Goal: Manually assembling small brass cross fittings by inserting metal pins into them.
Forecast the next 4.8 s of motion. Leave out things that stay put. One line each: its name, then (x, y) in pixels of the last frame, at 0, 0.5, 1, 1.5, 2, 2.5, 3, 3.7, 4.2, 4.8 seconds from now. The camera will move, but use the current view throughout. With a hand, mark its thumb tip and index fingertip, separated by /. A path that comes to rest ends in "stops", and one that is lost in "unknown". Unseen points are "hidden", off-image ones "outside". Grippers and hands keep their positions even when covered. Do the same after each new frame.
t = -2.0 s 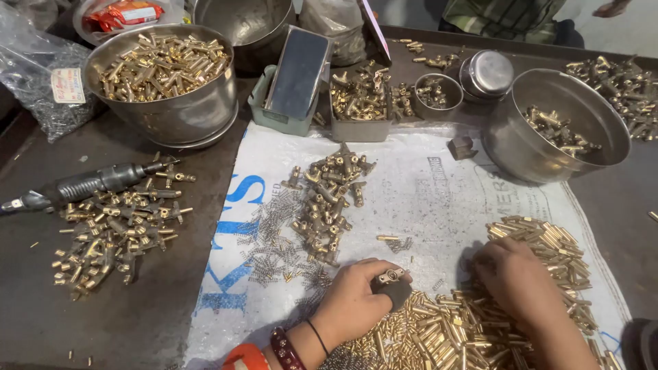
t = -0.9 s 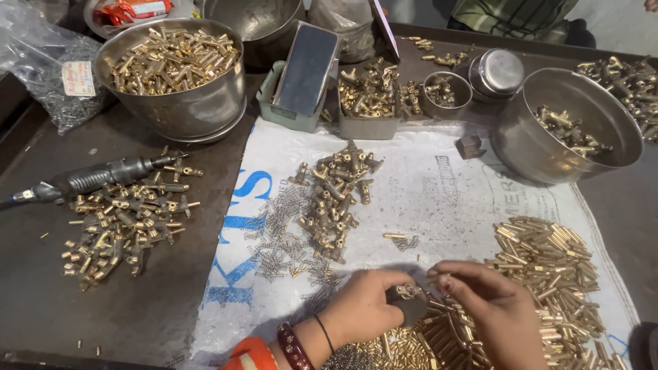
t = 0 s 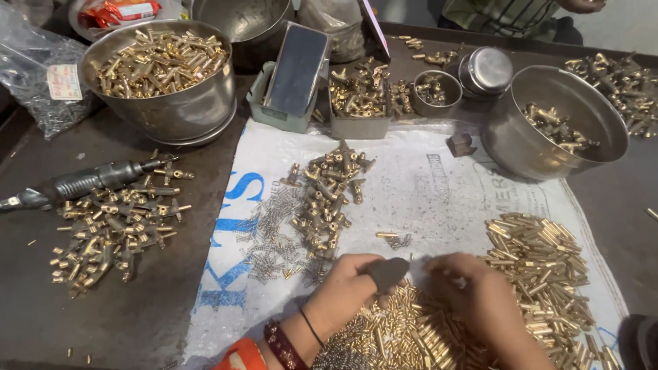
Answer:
brass cross fitting: (397, 291) (380, 285) (385, 292) (386, 297) hidden hidden hidden hidden hidden hidden
brass cross fitting: hidden hidden hidden hidden (333, 197) (391, 224) (387, 255) (392, 274) (400, 299) (394, 284)
brass pin: (387, 234) (387, 234) (387, 234) (387, 234) (387, 234) (387, 234) (387, 234) (387, 234) (394, 241) (403, 250)
left hand: (391, 273)/(400, 281) (382, 257)/(395, 286) (385, 265)/(396, 283) (390, 268)/(399, 291) (411, 356)/(420, 355) (394, 260)/(408, 278) (383, 278)/(398, 264) (403, 293)/(407, 273) (405, 319)/(406, 305) (400, 301)/(407, 292)
right hand: (430, 280)/(430, 268) (417, 288)/(415, 274) (401, 293)/(404, 283) (399, 299)/(405, 290) (346, 232)/(344, 201) (414, 224)/(409, 207) (417, 274)/(416, 260) (424, 259)/(416, 261) (386, 240)/(392, 234) (416, 254)/(404, 238)

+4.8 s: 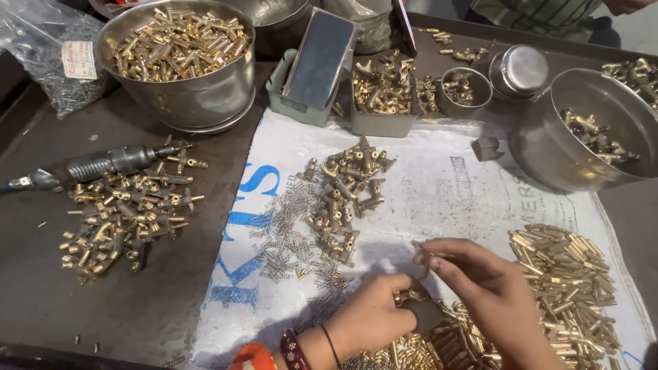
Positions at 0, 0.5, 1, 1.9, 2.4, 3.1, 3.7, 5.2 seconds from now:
brass cross fitting: (411, 296) (416, 300) (412, 304) (414, 308) (409, 310) (409, 313) (405, 310) (414, 308)
brass pin: (425, 262) (429, 289) (425, 296) (424, 300) hidden hidden hidden (432, 300)
left hand: (418, 315)/(425, 305) (423, 318)/(435, 297) (417, 325)/(430, 308) (421, 332)/(433, 312) (428, 334)/(432, 321) (427, 335)/(431, 321) (416, 332)/(425, 321) (420, 327)/(429, 319)
right hand: (438, 267)/(426, 249) (443, 286)/(437, 277) (438, 300)/(436, 287) (440, 302)/(433, 289) (437, 313)/(430, 301) (436, 317)/(429, 305) (431, 317)/(426, 305) (445, 301)/(439, 288)

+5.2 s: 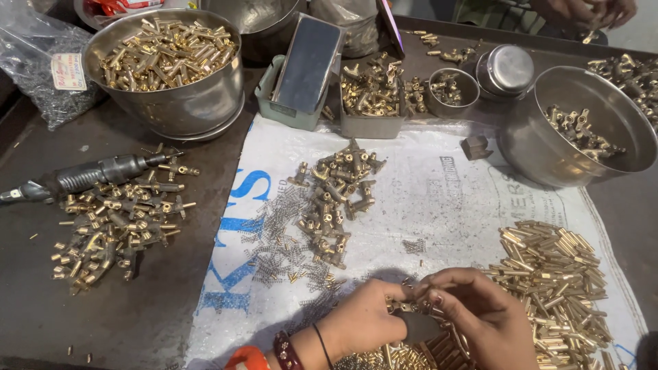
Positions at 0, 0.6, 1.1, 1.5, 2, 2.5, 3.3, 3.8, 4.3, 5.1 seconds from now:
brass cross fitting: (407, 306) hidden hidden hidden (395, 283) (399, 285) (408, 304) (405, 309) stops
brass pin: (422, 298) (392, 254) (368, 217) stops
brass pin: hidden hidden hidden hidden (442, 281) (434, 287) (422, 296) (420, 304) hidden hidden
left hand: (414, 326)/(423, 317) (414, 315)/(427, 326) (406, 320)/(427, 321) (404, 319)/(424, 315) (404, 304)/(415, 286) (410, 305)/(420, 286) (418, 323)/(424, 299) (410, 328)/(418, 311) (410, 331)/(414, 320) (412, 325)/(416, 312)
right hand: (438, 299)/(432, 285) (442, 288)/(434, 275) (488, 275)/(495, 250) (511, 286)/(512, 266) (454, 295)/(444, 276) (441, 301)/(432, 267) (442, 294)/(432, 281) (433, 302)/(423, 296) (433, 307)/(423, 301) (432, 306)/(424, 301)

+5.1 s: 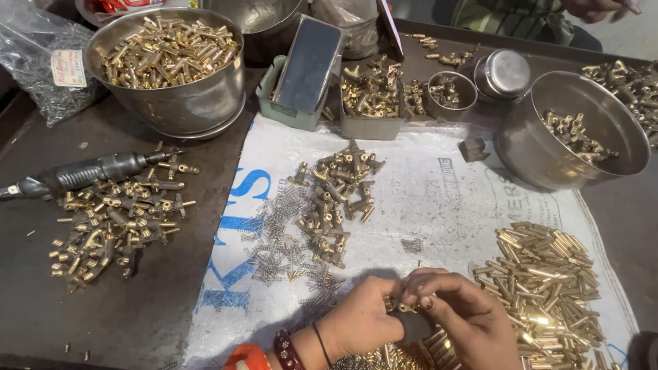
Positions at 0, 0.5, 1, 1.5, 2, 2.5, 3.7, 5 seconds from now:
brass cross fitting: (401, 305) (400, 305) (404, 302) (406, 305) (404, 306) (400, 305) (392, 300) (386, 293)
left hand: (411, 323)/(414, 310) (413, 323)/(411, 312) (420, 319)/(418, 303) (417, 323)/(420, 302) (413, 324)/(418, 313) (417, 326)/(427, 310) (398, 277)/(408, 292) (387, 266)/(398, 293)
right hand: (430, 304)/(423, 299) (428, 303)/(422, 299) (436, 300)/(429, 287) (438, 305)/(427, 290) (433, 309)/(424, 293) (431, 312)/(421, 296) (478, 271)/(476, 255) (415, 298)/(411, 284)

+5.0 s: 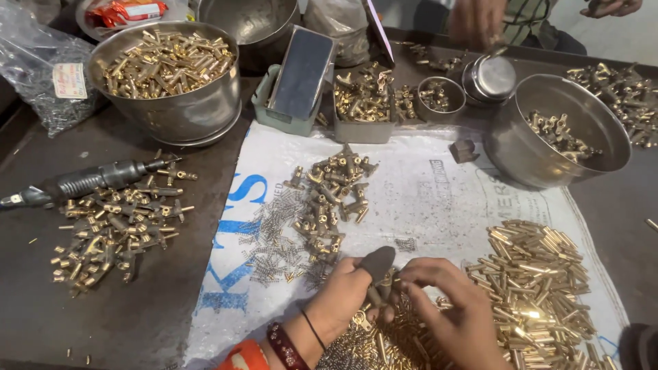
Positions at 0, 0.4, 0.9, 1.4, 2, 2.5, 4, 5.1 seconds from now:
brass cross fitting: hidden hidden hidden hidden (315, 232) (284, 255) (341, 270) (358, 284)
left hand: (383, 261)/(394, 287) (387, 260)/(395, 282) (391, 274)/(400, 283) (243, 202)/(229, 187) (296, 253)/(308, 229) (288, 276)/(295, 229) (343, 293)/(359, 267) (360, 308)/(383, 280)
right hand: (410, 291)/(406, 278) (404, 296)/(404, 283) (407, 309)/(410, 299) (458, 311)/(458, 306) (441, 296)/(439, 284) (346, 261)/(336, 255) (347, 263)/(343, 243) (478, 264)/(471, 248)

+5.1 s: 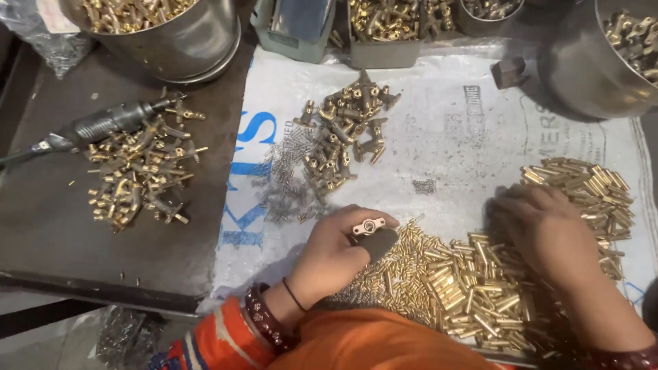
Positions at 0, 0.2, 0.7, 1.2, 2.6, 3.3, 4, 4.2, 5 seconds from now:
brass cross fitting: (368, 226) (377, 222) (383, 206) (386, 215) (352, 203) (356, 203) (354, 209) (355, 209) (358, 218)
brass pin: hidden hidden (443, 199) (411, 206) hidden hidden hidden hidden hidden
left hand: (368, 248)/(394, 224) (387, 238)/(402, 220) (384, 231)/(396, 203) (397, 230)/(401, 204) (347, 177)/(370, 208) (350, 178)/(369, 203) (350, 180)/(369, 208) (350, 181)/(367, 202) (356, 186)/(373, 212)
right hand: (507, 213)/(503, 195) (499, 199)/(503, 186) (454, 204)/(445, 188) (425, 207)/(414, 191) (418, 207)/(418, 199) (429, 213)/(423, 208) (444, 78)/(446, 38) (436, 97)/(441, 62) (405, 212)/(407, 208)

